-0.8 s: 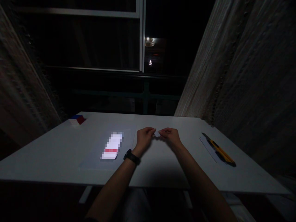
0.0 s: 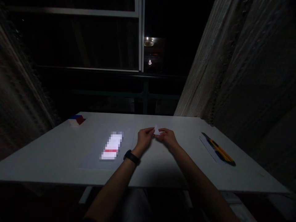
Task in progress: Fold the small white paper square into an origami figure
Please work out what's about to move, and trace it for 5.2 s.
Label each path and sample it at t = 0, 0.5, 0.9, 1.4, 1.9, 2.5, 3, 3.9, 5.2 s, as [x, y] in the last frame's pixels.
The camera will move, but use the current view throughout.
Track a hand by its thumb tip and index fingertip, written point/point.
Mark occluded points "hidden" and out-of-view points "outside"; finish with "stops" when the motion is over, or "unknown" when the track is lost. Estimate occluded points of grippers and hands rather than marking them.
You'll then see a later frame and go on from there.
small white folded paper: [157, 131] [155, 131] [159, 137] [161, 133] [160, 133] [157, 135] [157, 131] [153, 134] [157, 131]
left hand: [155, 131]/[155, 129] [154, 130]/[156, 128] [158, 133]/[159, 133] [144, 131]/[137, 122] [139, 130]/[133, 124] [156, 131]/[155, 134] [155, 131]/[154, 132] [154, 128]/[155, 127] [159, 133]/[157, 134]
right hand: [156, 136]/[158, 132] [157, 130]/[157, 129] [161, 131]/[163, 131] [162, 128]/[164, 130] [161, 128]/[163, 130] [157, 131]/[157, 132] [153, 136]/[157, 131] [155, 132]/[154, 131] [161, 131]/[163, 128]

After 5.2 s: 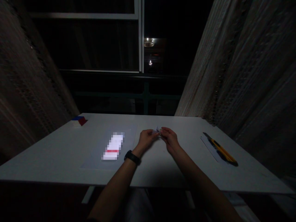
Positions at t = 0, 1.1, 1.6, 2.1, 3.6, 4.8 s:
small white folded paper: [158, 132] [154, 138] [153, 138] [154, 138] [156, 140] [156, 140]
right hand: [161, 132]/[163, 129] [157, 141]/[156, 135] [159, 138]/[157, 134] [159, 137]/[157, 133] [157, 135]/[157, 136] [156, 135]/[159, 136]

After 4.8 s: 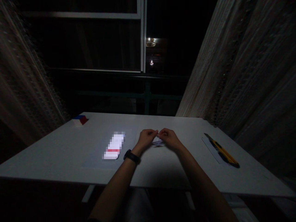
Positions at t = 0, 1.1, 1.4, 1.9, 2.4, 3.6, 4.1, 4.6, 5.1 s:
left hand: [158, 131]/[158, 136] [156, 133]/[157, 136] [157, 133]/[158, 135] [162, 138]/[160, 134] [159, 134]/[160, 135] [158, 134]/[158, 137] [160, 136]/[160, 136] stops

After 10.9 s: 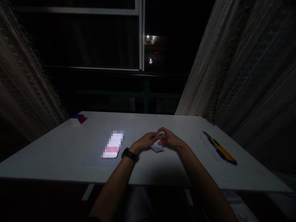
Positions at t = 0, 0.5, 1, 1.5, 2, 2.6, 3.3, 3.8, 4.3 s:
small white folded paper: [157, 145] [157, 146] [158, 142] [157, 139] [158, 139] [159, 138] [155, 132] [155, 134] [157, 136]
left hand: [160, 137]/[159, 141] [160, 138]/[159, 141] [160, 137]/[157, 140] [158, 140]/[153, 142] [159, 141]/[155, 144] [161, 141]/[157, 143] [155, 129]/[153, 128] [154, 130]/[154, 131] [156, 132]/[155, 134]
right hand: [159, 144]/[158, 134] [159, 145]/[158, 134] [161, 141]/[161, 132] [160, 138]/[161, 132] [162, 139]/[164, 133] [158, 134]/[159, 136] [155, 136]/[157, 126] [155, 136]/[154, 132] [155, 138]/[154, 133]

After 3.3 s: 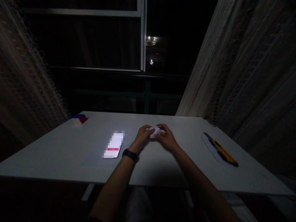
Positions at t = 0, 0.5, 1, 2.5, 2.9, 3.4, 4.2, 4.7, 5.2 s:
left hand: [155, 129]/[153, 128] [154, 130]/[154, 132] [156, 132]/[155, 135] [156, 132]/[156, 134] [156, 132]/[156, 134] [157, 131]/[156, 135] [157, 130]/[157, 129] stops
right hand: [155, 136]/[158, 126] [155, 136]/[154, 133] [156, 138]/[155, 134] [155, 140]/[154, 137] [155, 138]/[156, 137] [155, 138]/[155, 136] [155, 134]/[157, 134] stops

